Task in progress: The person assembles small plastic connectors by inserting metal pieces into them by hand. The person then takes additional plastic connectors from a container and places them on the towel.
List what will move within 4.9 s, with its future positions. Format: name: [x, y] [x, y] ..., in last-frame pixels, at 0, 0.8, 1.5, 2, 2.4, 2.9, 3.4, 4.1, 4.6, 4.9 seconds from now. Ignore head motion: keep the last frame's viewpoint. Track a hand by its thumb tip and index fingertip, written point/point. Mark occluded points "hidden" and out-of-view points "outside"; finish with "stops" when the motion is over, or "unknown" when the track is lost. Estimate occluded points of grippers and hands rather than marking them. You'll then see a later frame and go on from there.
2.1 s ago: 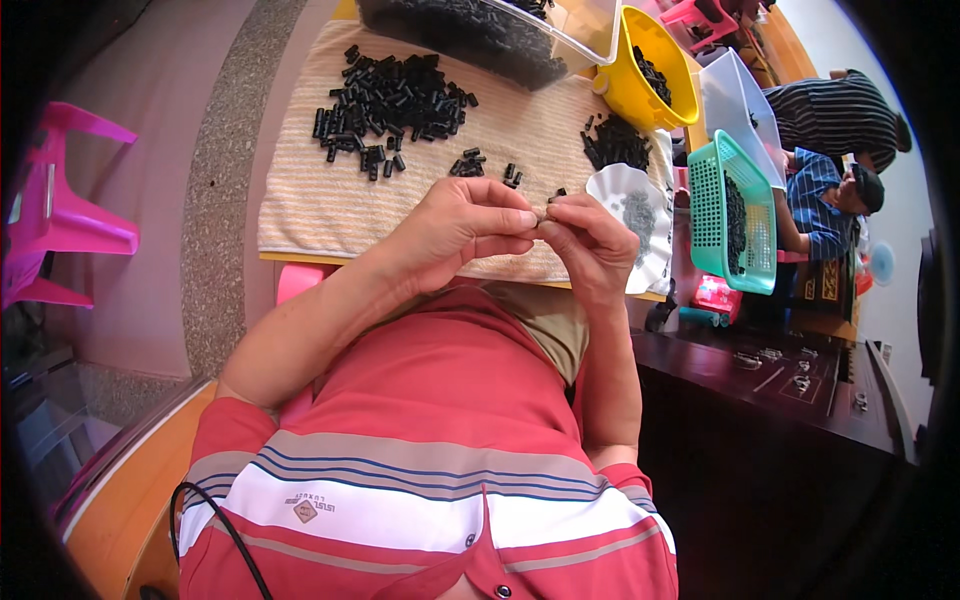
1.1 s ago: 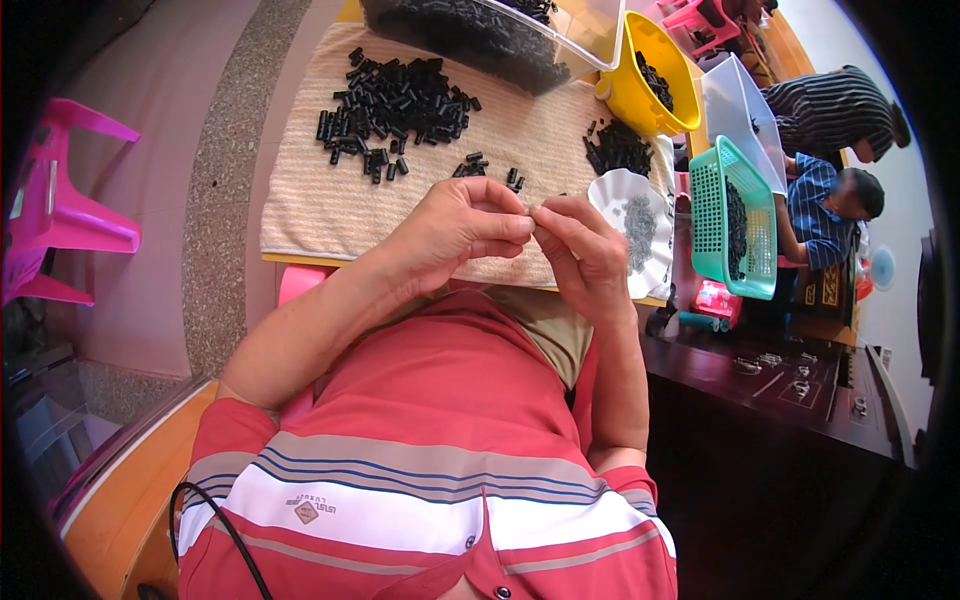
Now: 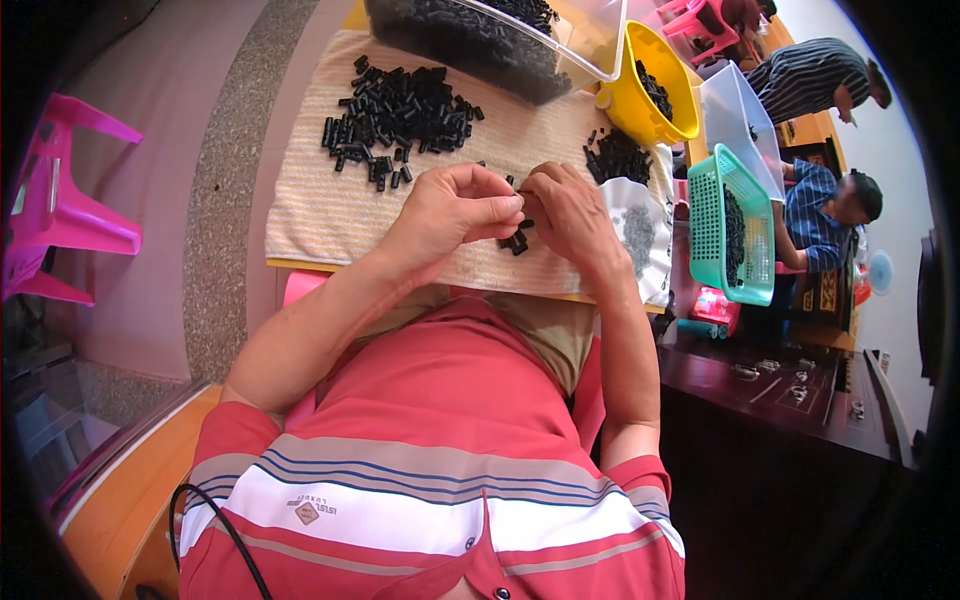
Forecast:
small black plastic connector: [521, 195] [520, 204] [522, 217] [521, 217] hidden hidden hidden hidden hidden hidden
black plastic connector sleeve: hidden [535, 198] [536, 216] [533, 218] [527, 228] [521, 225] [525, 221] [522, 222] [588, 191] [699, 137]
left hand: [513, 203]/[510, 196] [516, 212]/[512, 202] [521, 228]/[516, 212] [523, 226]/[513, 214] [523, 233]/[515, 223] [525, 234]/[507, 228] [518, 228]/[508, 218] [519, 232]/[506, 223] [525, 220]/[517, 212] [516, 210]/[511, 205]
right hand: [534, 202]/[530, 192] [534, 207]/[536, 191] [530, 231]/[539, 212] [528, 230]/[535, 219] [534, 231]/[535, 226] [528, 226]/[528, 217] [514, 244]/[531, 206] [509, 232]/[526, 215] [567, 200]/[590, 180] [677, 136]/[702, 125]

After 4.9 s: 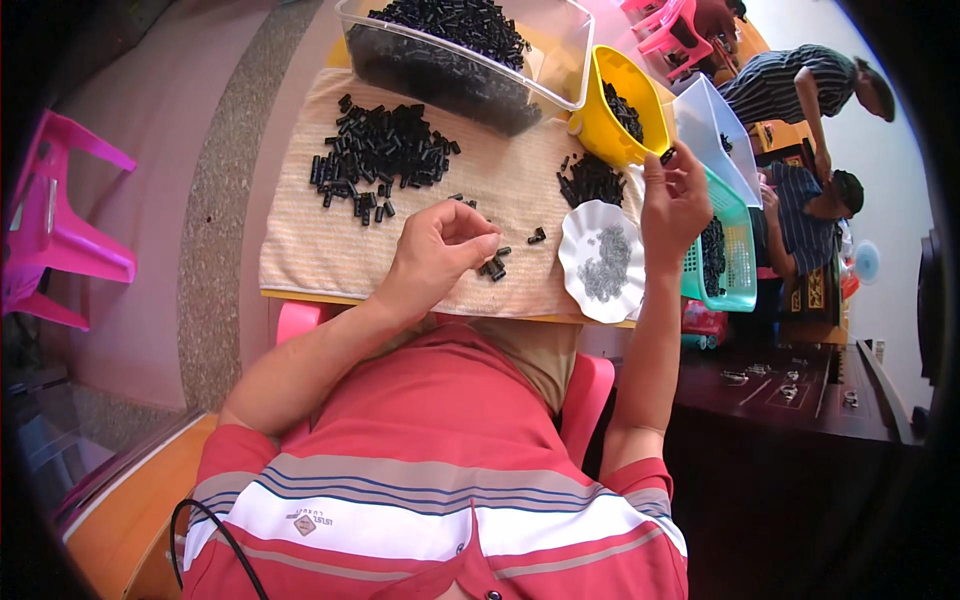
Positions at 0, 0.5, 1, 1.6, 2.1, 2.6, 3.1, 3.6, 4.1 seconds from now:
small black plastic connector: hidden hidden hidden [488, 235] [502, 219] [503, 228] [501, 231] [499, 244] [500, 247]
left hand: [494, 239]/[490, 234] [478, 218]/[475, 211] [462, 196]/[460, 192] [465, 197]/[463, 193] [487, 219]/[482, 213] [491, 228]/[488, 220] [489, 231]/[489, 224] [501, 251]/[503, 236] [500, 254]/[504, 241]
right hand: [646, 156]/[670, 143] [641, 133]/[650, 121] [504, 232]/[492, 219] [495, 246]/[489, 233] [509, 228]/[508, 215] [506, 237]/[503, 222] [503, 241]/[506, 227] [551, 246]/[553, 229] [598, 239]/[596, 230]

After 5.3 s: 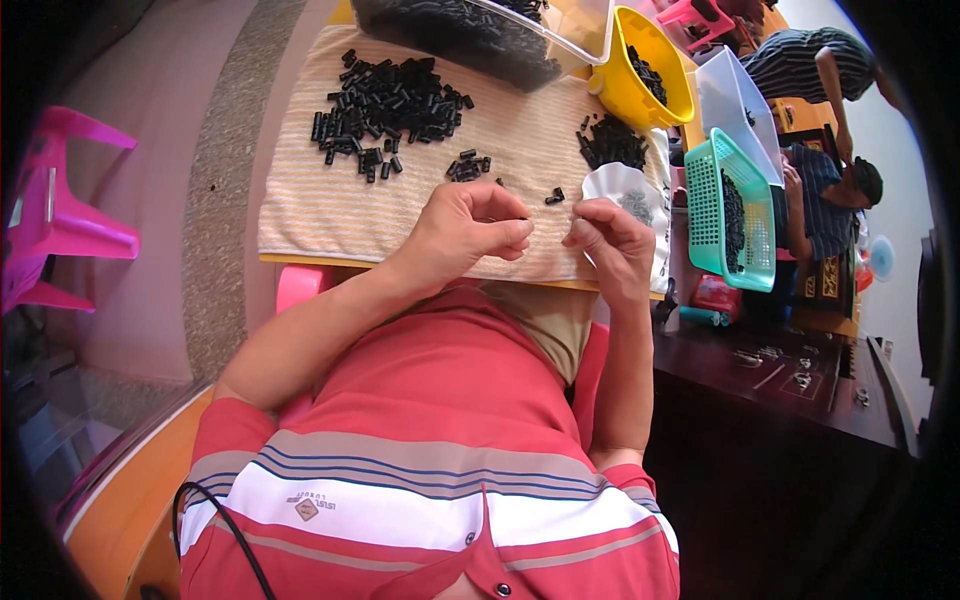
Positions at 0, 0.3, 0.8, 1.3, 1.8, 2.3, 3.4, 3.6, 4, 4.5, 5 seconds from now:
small black plastic connector: [526, 220] [537, 221] [532, 220] [530, 220] [525, 212] [537, 230] [532, 232] [522, 212] [492, 161] [492, 161] [504, 185]
tiny metal spring: [571, 219] [545, 225] [539, 225] [535, 227] [630, 225] [543, 235] hidden hidden hidden hidden hidden
left hand: [527, 227]/[527, 219] [533, 228]/[533, 220] [530, 230]/[527, 222] [526, 226]/[522, 220] [526, 225]/[520, 221] [533, 238]/[529, 233] [530, 243]/[527, 224] [522, 222]/[517, 207] [488, 165]/[476, 157] [491, 167]/[479, 159] [506, 193]/[495, 184]
right hand: [574, 223]/[572, 209] [549, 235]/[547, 221] [542, 237]/[535, 223] [538, 236]/[534, 228] [617, 212]/[621, 205] [544, 249]/[546, 232] [543, 246]/[538, 230] [540, 235]/[531, 215] [512, 187]/[511, 176] [521, 183]/[513, 169] [525, 187]/[523, 178]

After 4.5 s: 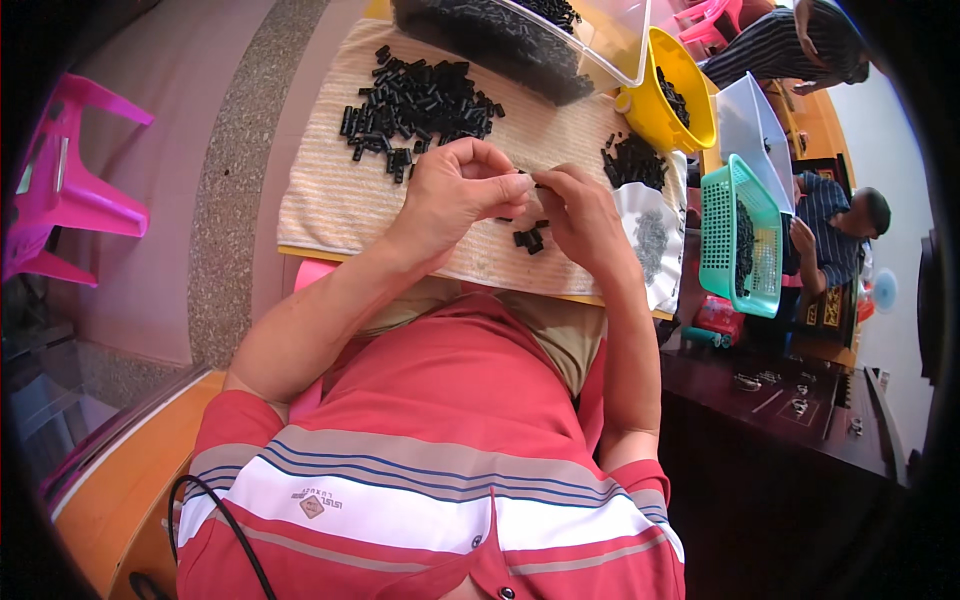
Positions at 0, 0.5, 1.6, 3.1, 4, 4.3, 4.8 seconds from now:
small black plastic connector: [523, 172] [533, 197] [539, 213] hidden hidden hidden hidden
black plastic connector sleeve: hidden [554, 193] [548, 214] [543, 218] [606, 192] [729, 132] hidden
left hand: [523, 179]/[510, 169] [535, 205]/[524, 196] [541, 223]/[533, 208] [539, 226]/[529, 212] [546, 224]/[538, 211] [535, 219]/[532, 211] [522, 186]/[520, 179]
right hand: [547, 196]/[539, 182] [551, 201]/[550, 191] [554, 221]/[548, 208] [527, 237]/[546, 205] [587, 203]/[611, 177] [710, 127]/[730, 122] [598, 185]/[601, 180]

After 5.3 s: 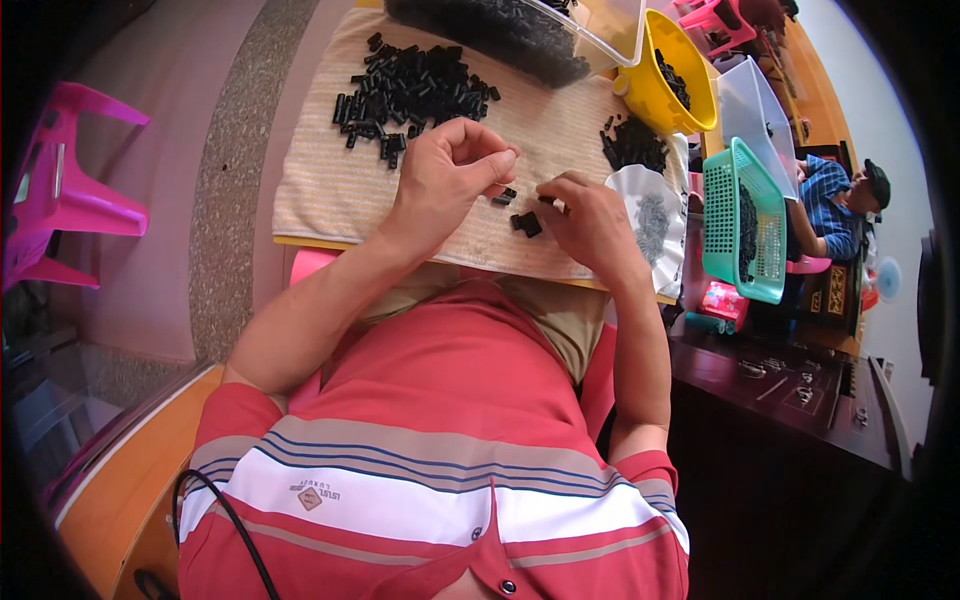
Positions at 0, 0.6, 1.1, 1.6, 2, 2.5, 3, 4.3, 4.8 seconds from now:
tiny metal spring: hidden hidden hidden hidden hidden hidden [640, 217] [553, 212] [550, 212]
left hand: [508, 156]/[506, 150] [536, 192]/[537, 186] [538, 207]/[536, 191] [541, 220]/[541, 211] [542, 218]/[541, 210] [542, 217]/[540, 210] [539, 214]/[540, 206] [536, 201]/[540, 199] [530, 196]/[533, 194]
right hand: [545, 208]/[542, 193] [534, 212]/[549, 197] [523, 230]/[539, 203] [642, 222]/[641, 208] [642, 217]/[640, 209] [640, 212]/[634, 202] [635, 218]/[632, 207] [544, 228]/[557, 215] [541, 224]/[556, 214]

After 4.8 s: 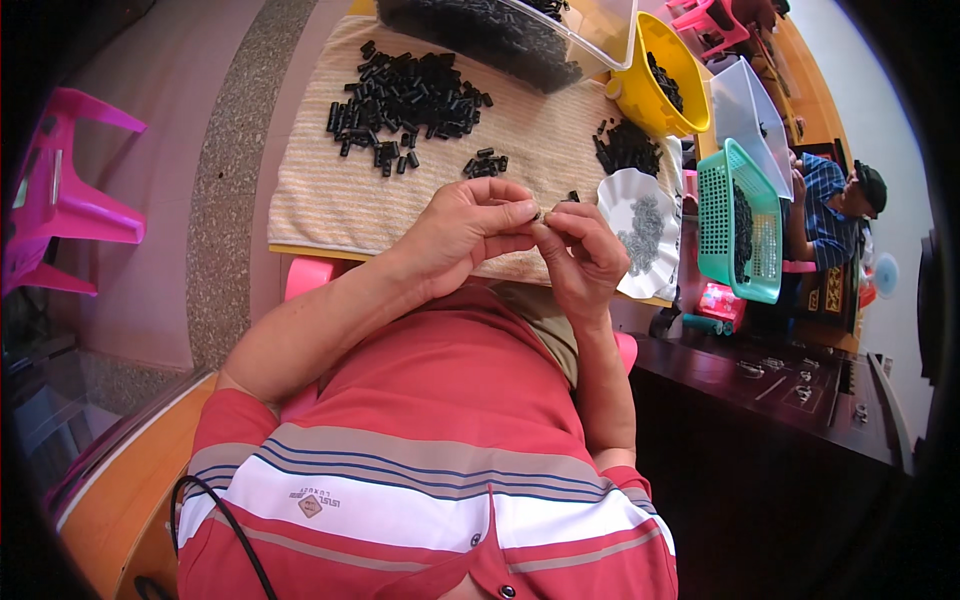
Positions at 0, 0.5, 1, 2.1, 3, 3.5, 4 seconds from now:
small black plastic connector: [538, 214] [539, 211] [503, 147] [473, 119] [473, 122] stops
left hand: [523, 202]/[526, 200] [533, 213]/[528, 210] [501, 156]/[501, 143] [475, 127]/[470, 119] [472, 129]/[468, 120] stops
right hand: [534, 229]/[549, 220] [545, 223]/[548, 206] [524, 211]/[526, 187] [508, 200]/[508, 182] [495, 195]/[495, 185] [490, 194]/[485, 178] [490, 188]/[486, 176]

